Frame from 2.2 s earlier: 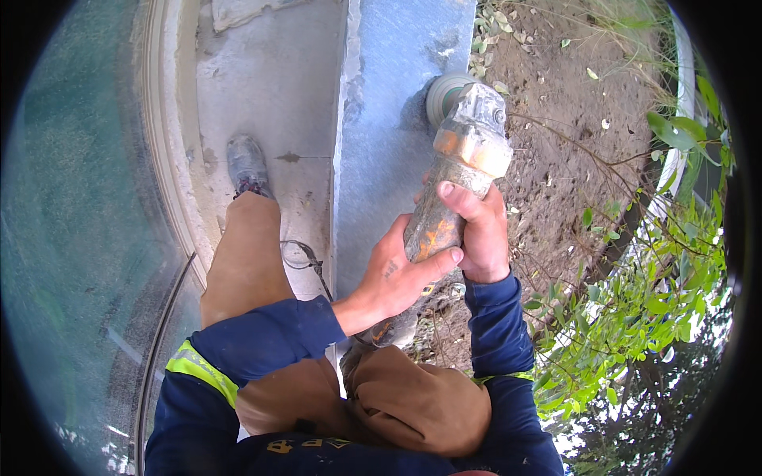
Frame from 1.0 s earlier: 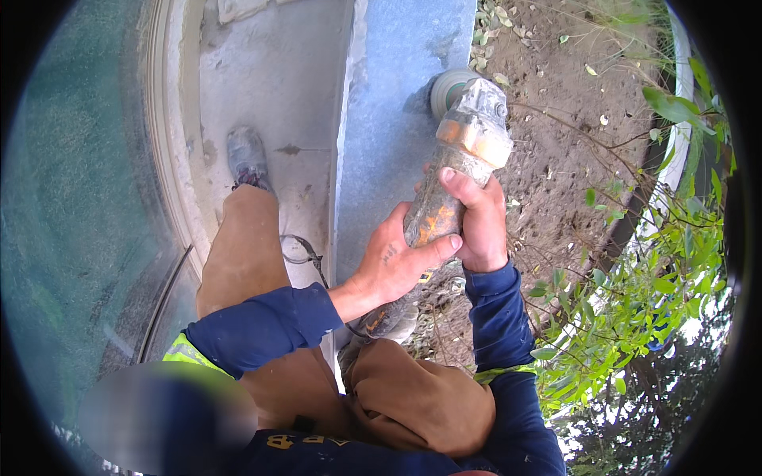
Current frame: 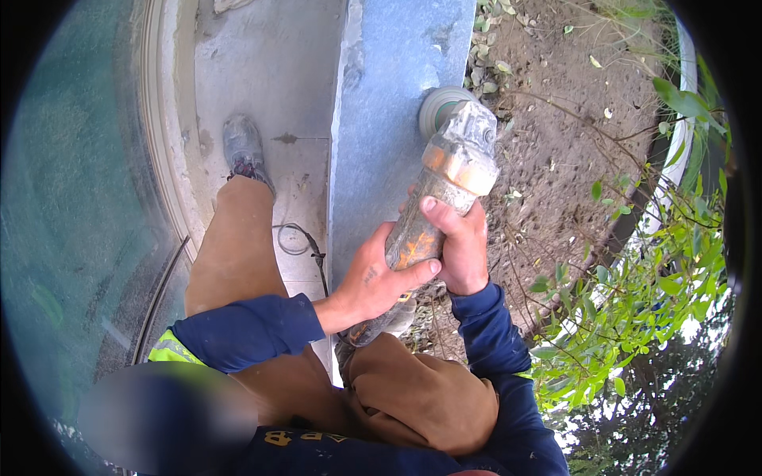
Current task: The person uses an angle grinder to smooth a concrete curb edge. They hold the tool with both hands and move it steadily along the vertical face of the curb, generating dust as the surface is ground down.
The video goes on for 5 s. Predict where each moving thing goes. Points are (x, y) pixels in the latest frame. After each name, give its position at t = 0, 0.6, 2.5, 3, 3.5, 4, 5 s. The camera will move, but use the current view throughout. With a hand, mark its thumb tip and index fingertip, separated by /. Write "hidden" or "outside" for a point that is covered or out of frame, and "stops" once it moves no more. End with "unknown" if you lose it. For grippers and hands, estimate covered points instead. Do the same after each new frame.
dusty orange and grey angle grinder: (424, 221) (433, 227) (455, 201) (448, 190) (286, 166) (301, 168) (439, 146)
left hand: (438, 263)/(415, 232) (434, 282)/(413, 233) (478, 244)/(455, 172) (444, 230)/(436, 167) (294, 191)/(296, 149) (314, 194)/(313, 152) (460, 197)/(445, 131)
right hand: (428, 201)/(428, 175) (440, 217)/(438, 185) (464, 146)/(477, 99) (454, 161)/(484, 110) (417, 319)/(488, 226) (525, 206)/(526, 154) (473, 119)/(467, 85)

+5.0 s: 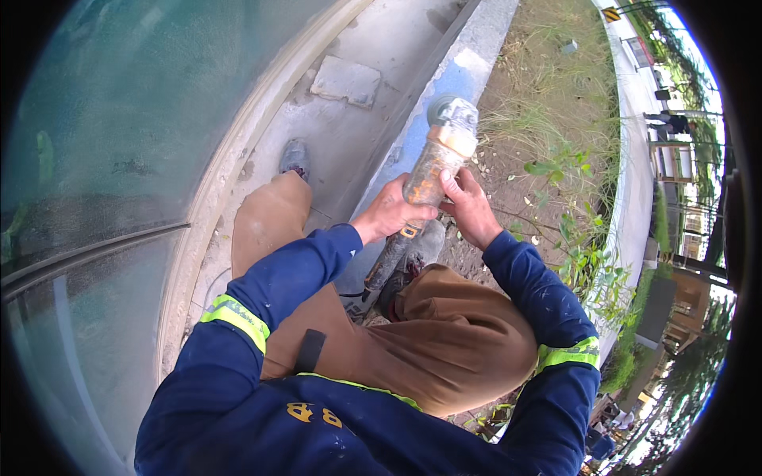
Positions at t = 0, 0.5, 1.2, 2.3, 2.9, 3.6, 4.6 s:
dusty orange and grey angle grinder: (424, 188) (424, 172) (421, 168) (418, 169) (417, 168) stops
left hand: (431, 209)/(427, 186) (437, 182)/(436, 166) (437, 166)/(425, 170) (432, 154)/(423, 172) stops
right hand: (445, 169)/(442, 168) (428, 141)/(425, 143) (430, 143)/(432, 143) (425, 141)/(428, 143) (424, 138)/(425, 139) stops

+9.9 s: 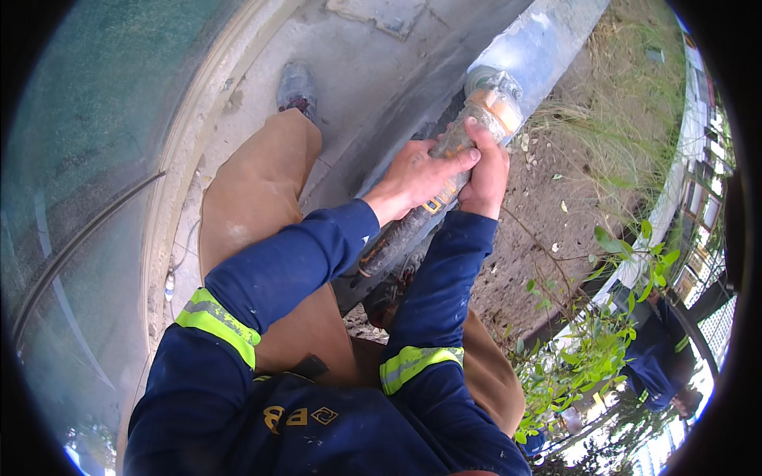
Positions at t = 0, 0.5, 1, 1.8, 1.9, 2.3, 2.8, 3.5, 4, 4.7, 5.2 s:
left hand: (475, 153)/(454, 158) (475, 156)/(458, 159) (473, 160)/(453, 157) (467, 163)/(448, 164) (467, 165)/(447, 165) (468, 163)/(451, 161) (464, 162)/(448, 161) (470, 166)/(448, 165) (473, 169)/(452, 164) (474, 154)/(447, 153) (476, 151)/(449, 155)

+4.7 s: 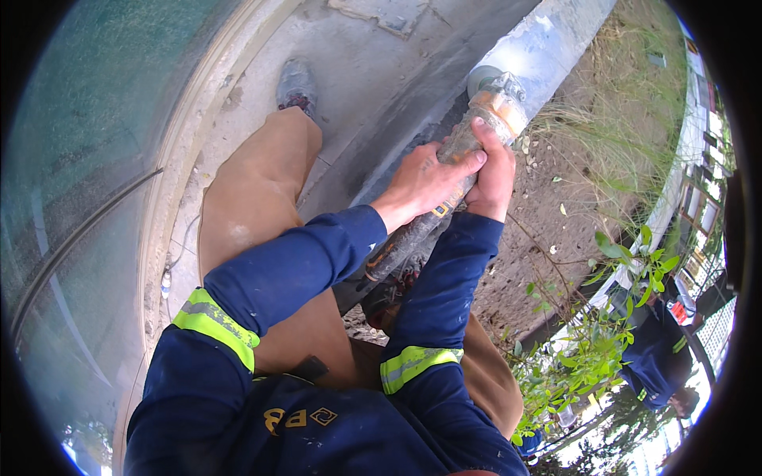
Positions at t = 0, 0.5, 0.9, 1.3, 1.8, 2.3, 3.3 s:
dusty orange and grey angle grinder: (454, 155) (455, 151) (454, 146) (456, 150) (458, 160) (451, 174) (478, 182)
left hand: (480, 158)/(452, 156) (482, 155)/(454, 157) (484, 149)/(457, 152) (485, 152)/(458, 154) (478, 153)/(429, 146) (388, 29)/(372, 39) (479, 138)/(443, 139)
right hand: (478, 122)/(473, 118) (482, 118)/(475, 115) (483, 114)/(475, 110) (485, 116)/(477, 113) (482, 128)/(476, 123) (477, 127)/(471, 125) (503, 135)/(495, 127)

